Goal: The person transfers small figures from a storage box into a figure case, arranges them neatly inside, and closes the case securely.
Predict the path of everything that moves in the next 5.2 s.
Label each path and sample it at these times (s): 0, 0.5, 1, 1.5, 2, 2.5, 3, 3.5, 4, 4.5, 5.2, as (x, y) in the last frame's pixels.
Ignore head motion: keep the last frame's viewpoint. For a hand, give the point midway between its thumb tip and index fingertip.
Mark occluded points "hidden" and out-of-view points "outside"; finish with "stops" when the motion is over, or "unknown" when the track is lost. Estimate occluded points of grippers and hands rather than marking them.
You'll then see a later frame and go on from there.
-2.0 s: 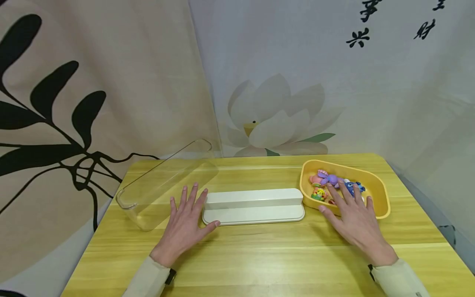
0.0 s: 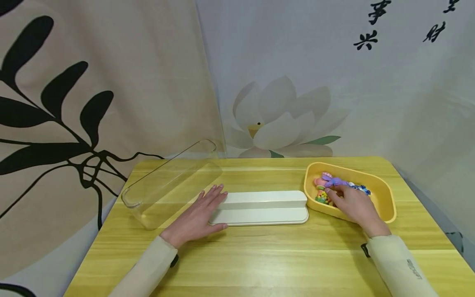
pink figure with green and yellow outfit: (323, 196) (323, 197) (324, 198) (330, 192) (319, 189) (285, 196) (247, 205) (227, 211) (221, 212) stops
right hand: (324, 192) (319, 194) (321, 191) (327, 187) (316, 186) (282, 193) (243, 204) (221, 210) (214, 211) stops

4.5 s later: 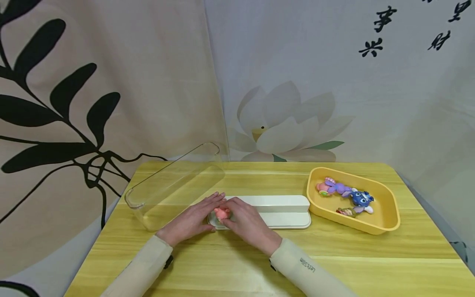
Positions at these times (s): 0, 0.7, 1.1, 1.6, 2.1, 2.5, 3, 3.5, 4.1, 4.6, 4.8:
right hand: (216, 214) (216, 213) (216, 212) (234, 207) (271, 193) (298, 188) (323, 187) stops

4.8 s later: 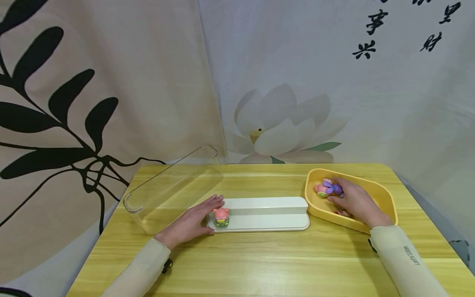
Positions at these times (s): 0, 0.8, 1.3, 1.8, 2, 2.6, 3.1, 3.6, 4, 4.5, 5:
purple rabbit figure: (335, 189) (334, 188) (340, 185) (344, 185) (344, 185) (326, 188) (306, 192) (283, 196) (266, 202) (251, 208) (242, 212)
right hand: (324, 189) (329, 190) (334, 185) (337, 184) (335, 185) (320, 189) (300, 193) (277, 198) (260, 204) (245, 209) (236, 211)

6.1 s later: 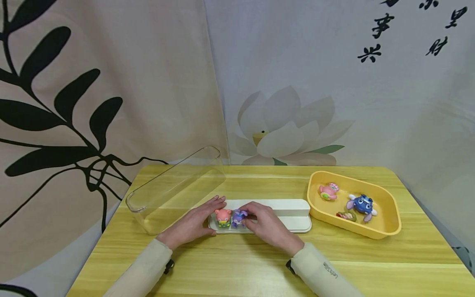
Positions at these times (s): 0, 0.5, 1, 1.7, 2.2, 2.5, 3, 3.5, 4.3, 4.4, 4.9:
right hand: (235, 217) (237, 214) (241, 211) (278, 199) (305, 195) (314, 193) (318, 190) (315, 190) (317, 195) (317, 195) (321, 196)

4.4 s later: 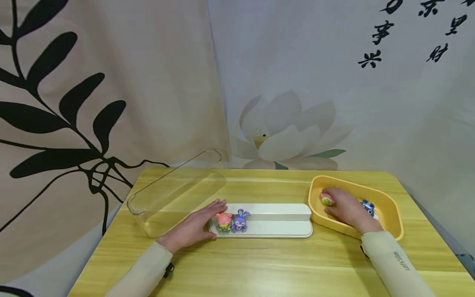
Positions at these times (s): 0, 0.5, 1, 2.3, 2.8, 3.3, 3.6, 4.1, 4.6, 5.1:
pink figure with white and green cap: (327, 198) (330, 200) (335, 197) (323, 200) (311, 204) (296, 206) (287, 209) (275, 213) (265, 217) (258, 220)
right hand: (318, 199) (322, 200) (327, 197) (318, 199) (306, 203) (292, 206) (282, 208) (270, 212) (261, 215) (254, 218)

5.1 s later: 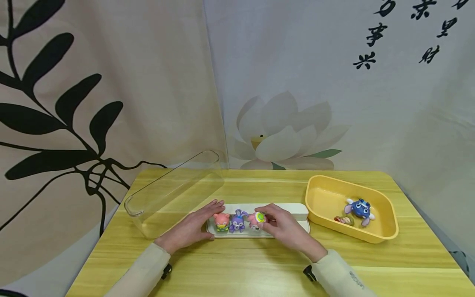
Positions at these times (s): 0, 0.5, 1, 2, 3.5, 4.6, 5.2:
right hand: (252, 218) (250, 220) (249, 221) (268, 211) (339, 197) (344, 207) (347, 201)

